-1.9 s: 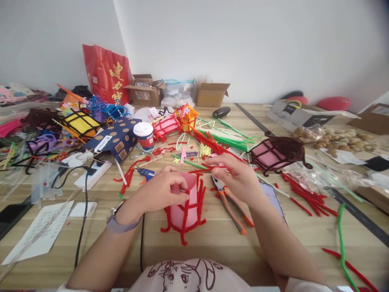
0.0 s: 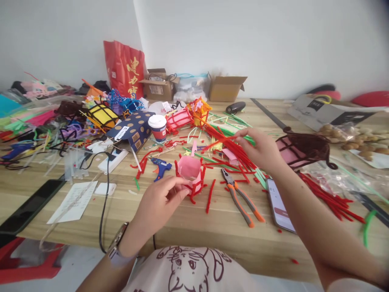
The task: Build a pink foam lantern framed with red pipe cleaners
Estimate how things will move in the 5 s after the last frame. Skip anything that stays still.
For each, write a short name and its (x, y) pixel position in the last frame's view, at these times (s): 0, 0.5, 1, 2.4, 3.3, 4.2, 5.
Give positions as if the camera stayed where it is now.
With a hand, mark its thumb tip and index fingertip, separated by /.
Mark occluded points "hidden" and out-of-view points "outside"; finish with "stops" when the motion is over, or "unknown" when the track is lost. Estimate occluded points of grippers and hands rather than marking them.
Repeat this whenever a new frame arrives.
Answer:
long red pipe cleaner: (234, 139) (236, 173) (237, 173) (233, 189) hidden (233, 187) (232, 191)
left hand: (185, 188)/(189, 186) (193, 191)/(193, 182) (194, 185)/(196, 183) (191, 189)/(191, 181) (187, 184)/(189, 184) (187, 184)/(189, 192) (186, 183)/(183, 188)
right hand: (236, 139)/(233, 142) (231, 176)/(227, 178) (229, 175)/(225, 177) (196, 183)/(191, 182) (198, 182)/(191, 186) (198, 181)/(194, 180) (195, 181)/(190, 180)

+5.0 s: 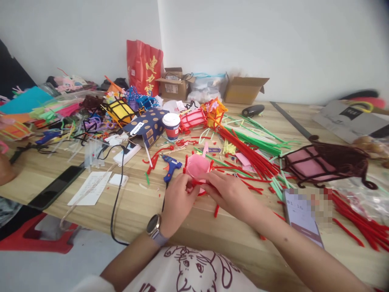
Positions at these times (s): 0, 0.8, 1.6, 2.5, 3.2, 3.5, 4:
pink foam lantern with red pipe cleaner frame: (198, 172) (198, 188) (142, 199) (174, 199) (188, 191) stops
blue hot glue gun: (172, 165) (172, 165) (172, 162) (222, 163) (242, 170) (239, 169) (235, 168)
left hand: (196, 184)/(193, 188) (186, 186)/(184, 190) (121, 192)/(112, 196) (173, 190)/(170, 192) (219, 149)/(211, 156) (214, 147)/(207, 152) (192, 157)/(193, 154)
right hand: (206, 184)/(201, 181) (228, 151)/(223, 151) (173, 177)/(172, 177) (217, 172)/(216, 173) (236, 178)/(231, 181) (234, 178)/(229, 179) (238, 180)/(230, 184)

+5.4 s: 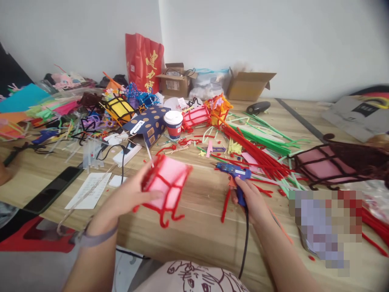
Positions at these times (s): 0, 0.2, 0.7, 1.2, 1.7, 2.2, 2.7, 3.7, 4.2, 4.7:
pink foam lantern with red pipe cleaner frame: (166, 186) (124, 160) (169, 145) (173, 148) stops
blue hot glue gun: (236, 174) (220, 180) (225, 178) (228, 181) (227, 181) (236, 176) (235, 176) (231, 179) stops
short whitish glue stick piece: hidden hidden hidden (145, 189) (145, 189) (145, 189) (145, 189) (159, 188) (166, 188) (191, 211)
left hand: (163, 192)/(158, 159) (130, 170)/(113, 153) (174, 158)/(153, 138) (193, 172)/(195, 173) (198, 173)/(200, 176) (199, 179)/(198, 179) (191, 187)/(188, 186) (142, 190)/(148, 190) (164, 187)/(167, 189) (176, 181)/(181, 176)
right hand: (232, 176)/(234, 186) (220, 181)/(221, 190) (224, 181)/(225, 191) (229, 182)/(222, 190) (228, 182)/(223, 191) (235, 179)/(233, 189) (235, 179)/(231, 185) (231, 182)/(230, 190) (230, 182)/(229, 190) (231, 181)/(233, 191)

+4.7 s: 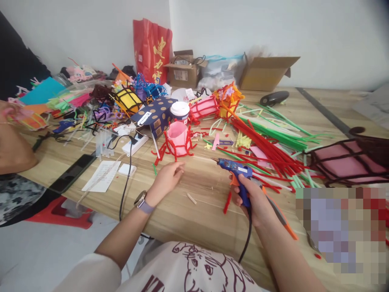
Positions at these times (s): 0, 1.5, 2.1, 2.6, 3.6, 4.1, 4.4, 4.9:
left hand: (181, 171)/(186, 167) (191, 176)/(192, 172) (185, 176)/(184, 168) (187, 177)/(187, 168) (195, 188)/(190, 182) (204, 185)/(192, 181) (203, 180)/(196, 178) (200, 187)/(202, 183)

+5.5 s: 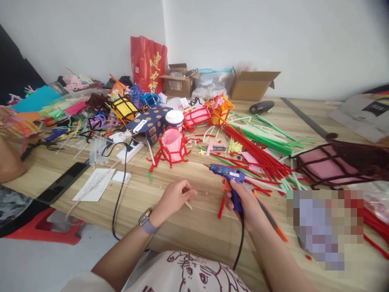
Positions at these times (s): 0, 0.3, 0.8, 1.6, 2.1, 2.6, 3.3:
pink foam lantern with red pipe cleaner frame: (173, 147) (173, 147) (173, 147) (176, 141) (175, 143) (194, 169) (190, 167)
blue hot glue gun: (230, 175) (231, 175) (235, 174) (247, 179) (243, 181) (257, 178) (284, 182)
left hand: (195, 190)/(190, 195) (198, 189)/(191, 199) (167, 164)/(165, 174) (173, 152)/(171, 151) (173, 140)/(176, 137) (180, 160)/(186, 158) (179, 171)/(180, 159)
right hand: (228, 179)/(228, 187) (229, 179)/(229, 188) (233, 178)/(232, 186) (235, 185)/(233, 186) (233, 184)/(232, 187) (243, 182)/(241, 180) (265, 189)/(262, 190)

